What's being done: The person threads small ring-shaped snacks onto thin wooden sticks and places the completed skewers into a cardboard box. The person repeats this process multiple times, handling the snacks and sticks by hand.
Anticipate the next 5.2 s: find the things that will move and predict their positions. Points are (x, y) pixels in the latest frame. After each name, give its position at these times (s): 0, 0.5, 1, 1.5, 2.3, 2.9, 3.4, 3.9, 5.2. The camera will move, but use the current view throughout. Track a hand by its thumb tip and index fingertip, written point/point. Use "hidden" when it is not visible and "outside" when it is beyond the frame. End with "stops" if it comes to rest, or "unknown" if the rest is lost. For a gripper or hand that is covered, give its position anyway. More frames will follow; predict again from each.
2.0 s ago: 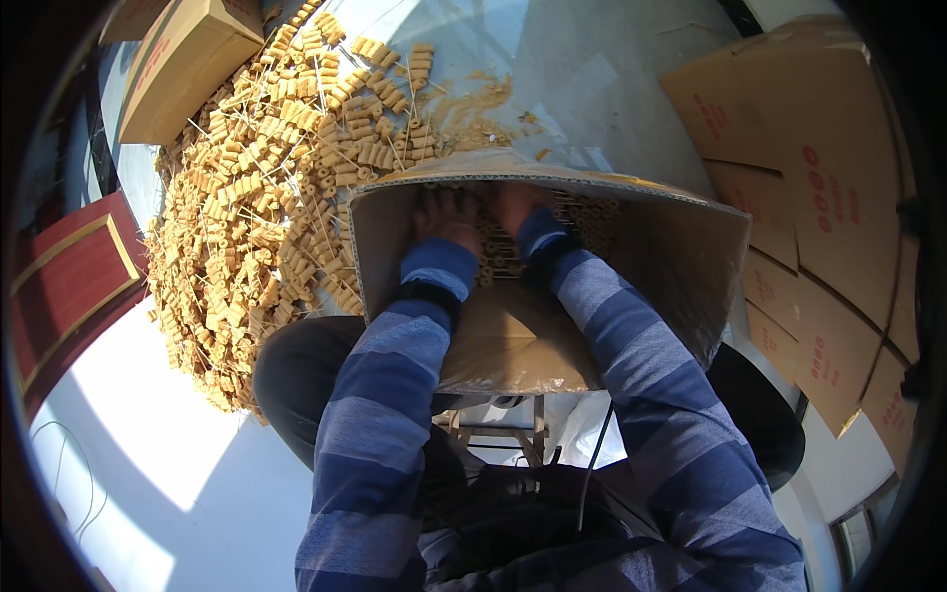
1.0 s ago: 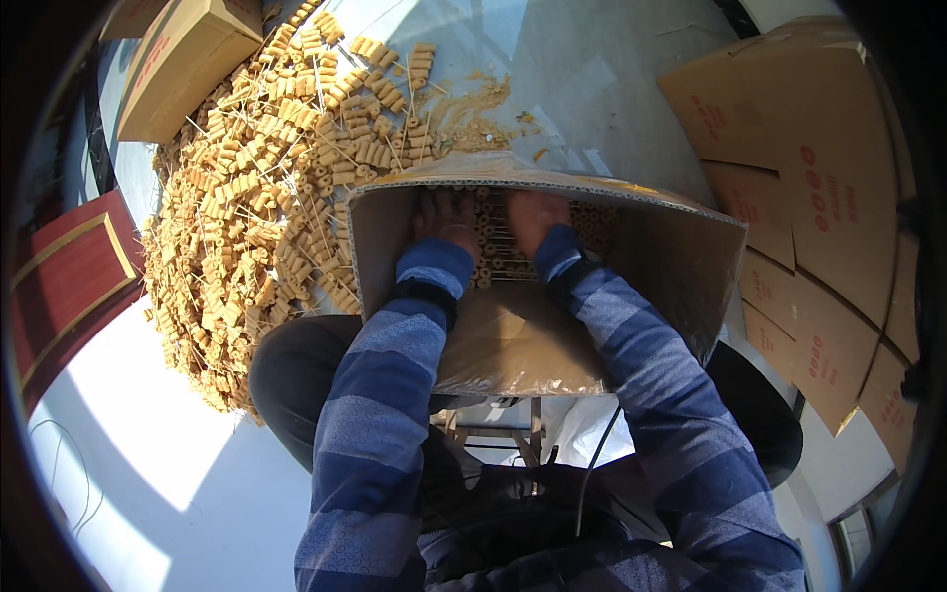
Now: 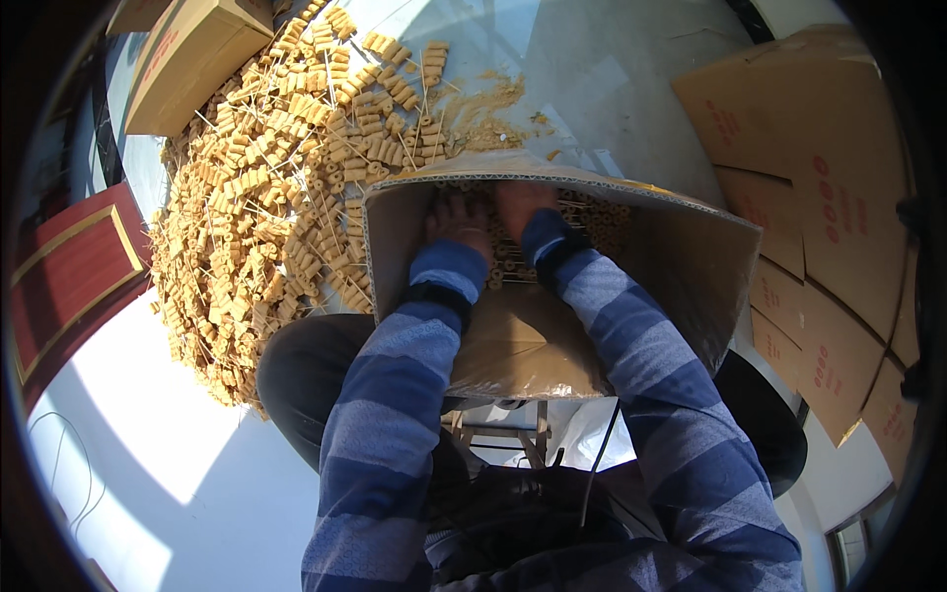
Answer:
open plastic-lined cardboard box: (556, 277) (556, 277) (564, 283) (554, 276) (541, 275) (551, 262) (556, 250) (552, 256) (586, 266)
bunch of ring-snack skewers: hidden hidden hidden hidden hidden hidden (281, 284) (277, 302) (255, 442)
left hand: (477, 248)/(472, 197) (477, 230)/(469, 183) (403, 233)/(381, 228) (398, 265)/(380, 249) (372, 257)/(347, 208) (249, 332)/(268, 335) (277, 303)/(285, 296) (292, 309)/(299, 295) (331, 448)/(342, 432)
right hand: (503, 195)/(503, 184) (523, 204)/(524, 201) (527, 265)/(538, 263) (506, 266)/(516, 261) (576, 268)/(586, 265) (521, 422)/(529, 404) (519, 422)/(526, 406) (507, 438)/(513, 421) (299, 473)/(299, 458)

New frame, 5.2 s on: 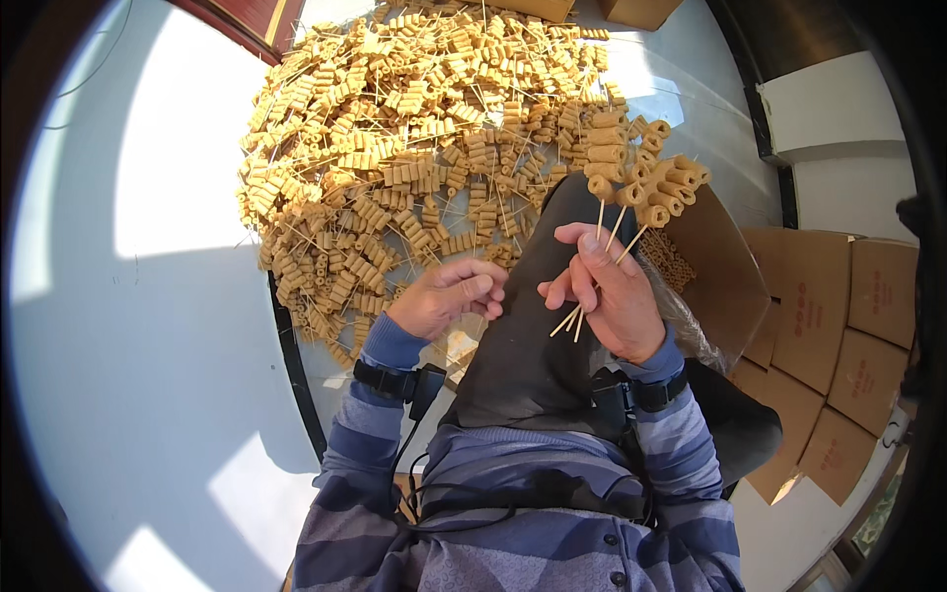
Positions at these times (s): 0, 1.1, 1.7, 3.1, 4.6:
bunch of ring-snack skewers: (636, 175) (608, 216) (618, 233) (703, 322) (672, 314)
left hand: (476, 284)/(496, 278) (457, 285)/(449, 282) (481, 298)/(474, 302) (662, 240)/(699, 237) (636, 274)/(660, 260)
right hand: (592, 232)/(557, 234) (593, 286)/(567, 300) (600, 298)/(574, 312) (672, 398)/(642, 404) (690, 381)/(647, 384)

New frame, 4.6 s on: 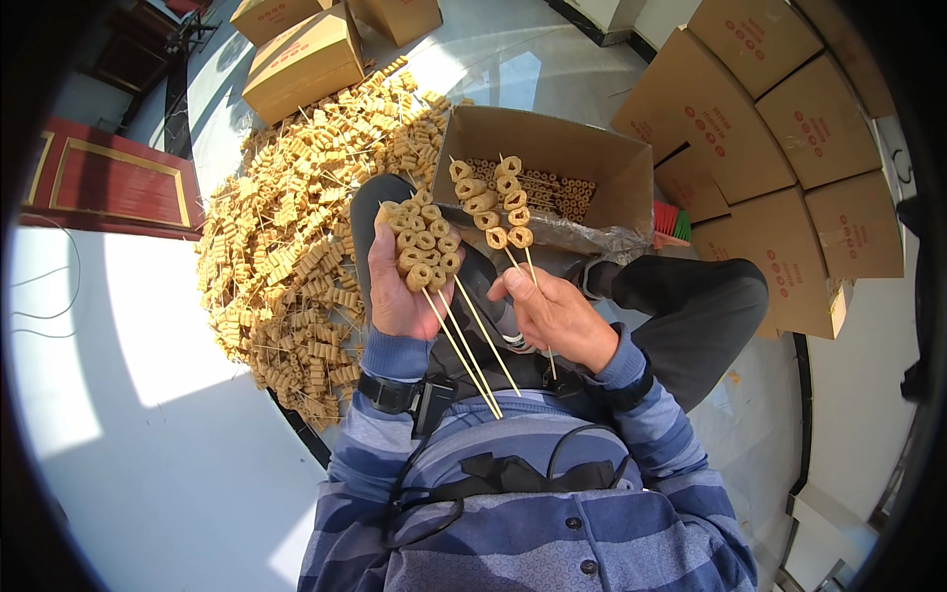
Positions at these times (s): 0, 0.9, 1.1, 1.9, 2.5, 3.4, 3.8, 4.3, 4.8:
bunch of ring-snack skewers: (447, 229) (444, 247) (450, 229) (539, 207) (585, 148) (561, 243) (570, 244) (576, 234) (572, 202)
left hand: (373, 226)/(415, 200) (369, 230)/(447, 201) (380, 210)/(457, 183) (523, 216)/(538, 198) (575, 179)/(569, 118) (568, 256)/(577, 226) (569, 254)/(581, 229) (574, 230)/(581, 210) (363, 138)/(352, 126)
right hand: (514, 270)/(496, 301) (492, 297)/(470, 338) (509, 276)/(527, 237) (524, 252)/(565, 183) (700, 210)/(707, 191) (666, 233)/(666, 213) (664, 237)/(664, 218) (659, 236)/(660, 219) (639, 221)/(635, 219)

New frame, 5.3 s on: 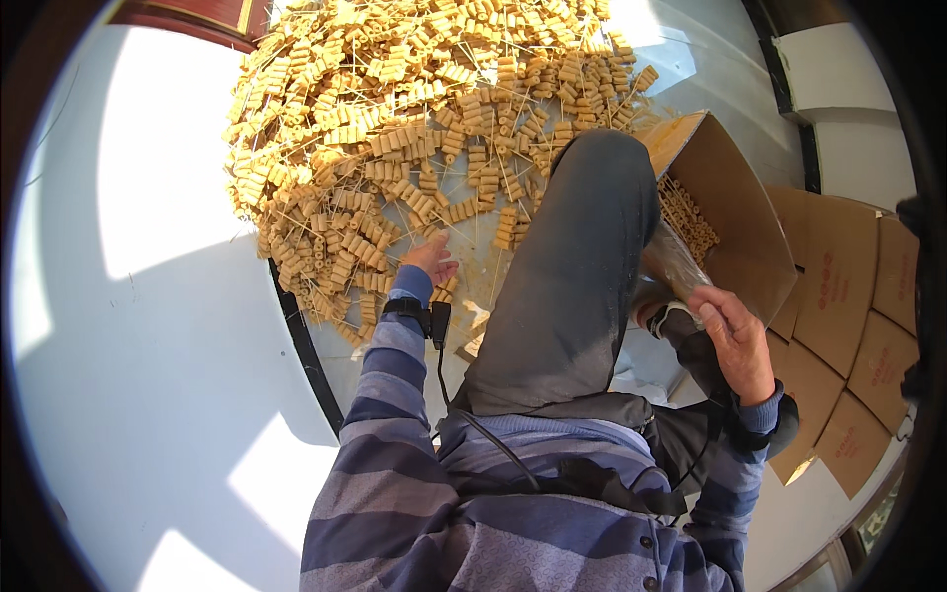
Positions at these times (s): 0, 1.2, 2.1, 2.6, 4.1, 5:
open plastic-lined cardboard box: (707, 222) (710, 221) (723, 234) stops
bunch of ring-snack skewers: hidden (442, 219) (686, 202) (653, 217) (635, 220) (691, 275)
left hand: (443, 233)/(443, 242) (460, 222)/(461, 225) (474, 254)/(488, 244) (434, 255)/(425, 249) (488, 275)/(481, 279) (639, 386)/(636, 390)
right hand: (706, 311)/(701, 293) (674, 306)/(668, 292) (648, 241)/(607, 240) (623, 264)/(582, 268) (604, 273)/(570, 280) (654, 357)/(620, 350)

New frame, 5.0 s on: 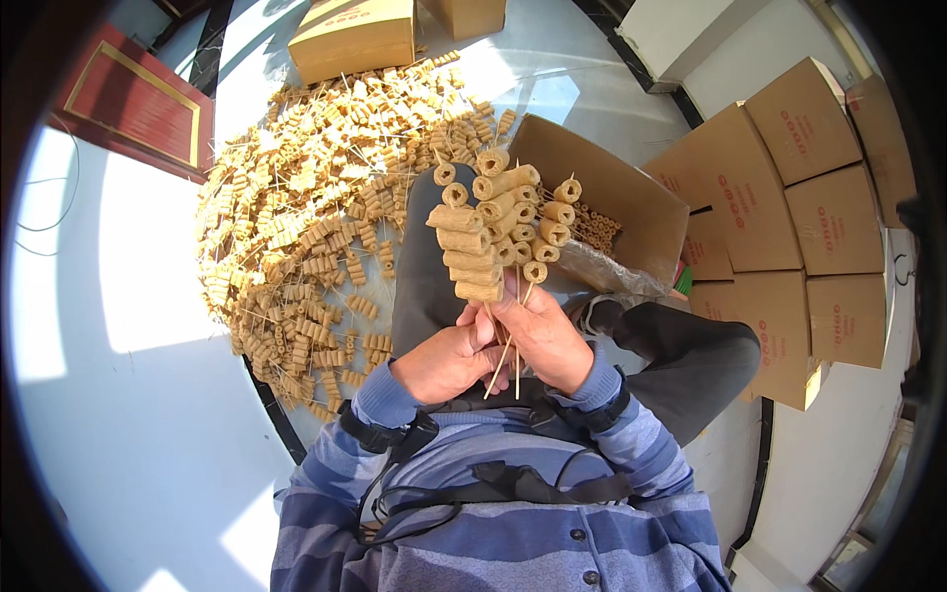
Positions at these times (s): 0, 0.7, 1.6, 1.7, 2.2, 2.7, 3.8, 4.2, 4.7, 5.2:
bunch of ring-snack skewers: (500, 226) (514, 239) (501, 266) (499, 267) (496, 268) (492, 276) (512, 278) (519, 256) (524, 248) (527, 244)
left hand: (508, 337)/(514, 346) (437, 250)/(462, 216) (431, 251)/(486, 211) (427, 249)/(483, 204) (423, 255)/(477, 211) (430, 242)/(513, 223) (492, 259)/(539, 227) (505, 217)/(551, 205) (519, 233)/(554, 208) (515, 245)/(547, 225)
right hand: (488, 297)/(468, 308) (533, 291)/(507, 311) (524, 327)/(475, 344) (524, 327)/(474, 343) (534, 312)/(489, 332) (518, 325)/(469, 366) (511, 329)/(541, 211) (493, 353)/(556, 206) (528, 283)/(565, 204) (550, 272)/(579, 204)

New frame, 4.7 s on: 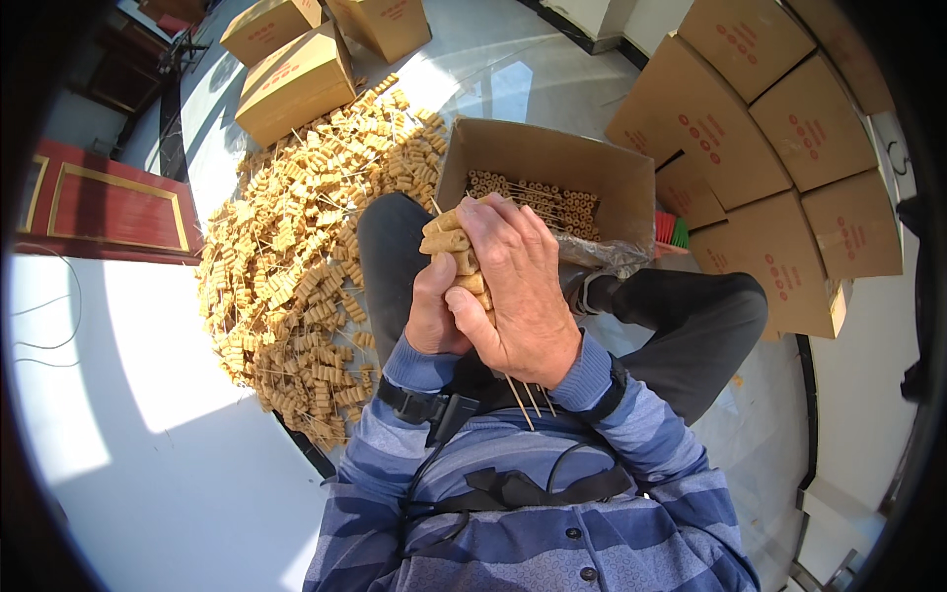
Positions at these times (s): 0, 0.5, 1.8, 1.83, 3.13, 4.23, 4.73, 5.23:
open plastic-lined cardboard box: (547, 194) (547, 194) (550, 196) (549, 195) (547, 215) (543, 219) stops
bunch of ring-snack skewers: (460, 259) (473, 251) (592, 190) (592, 192) (576, 210) stops
left hand: (432, 253)/(479, 212) (442, 262)/(485, 227) (572, 219)/(594, 168) (571, 220)/(595, 170) (571, 234)/(592, 196) (542, 219)/(540, 211) (557, 220)/(551, 220) (560, 226)/(555, 224)
right hand: (456, 297)/(467, 211) (479, 279)/(489, 204) (591, 273)/(585, 245) (593, 273)/(586, 248) (589, 279)/(584, 264) (584, 281)/(579, 267) (579, 280)/(568, 261) (576, 283)/(566, 265)

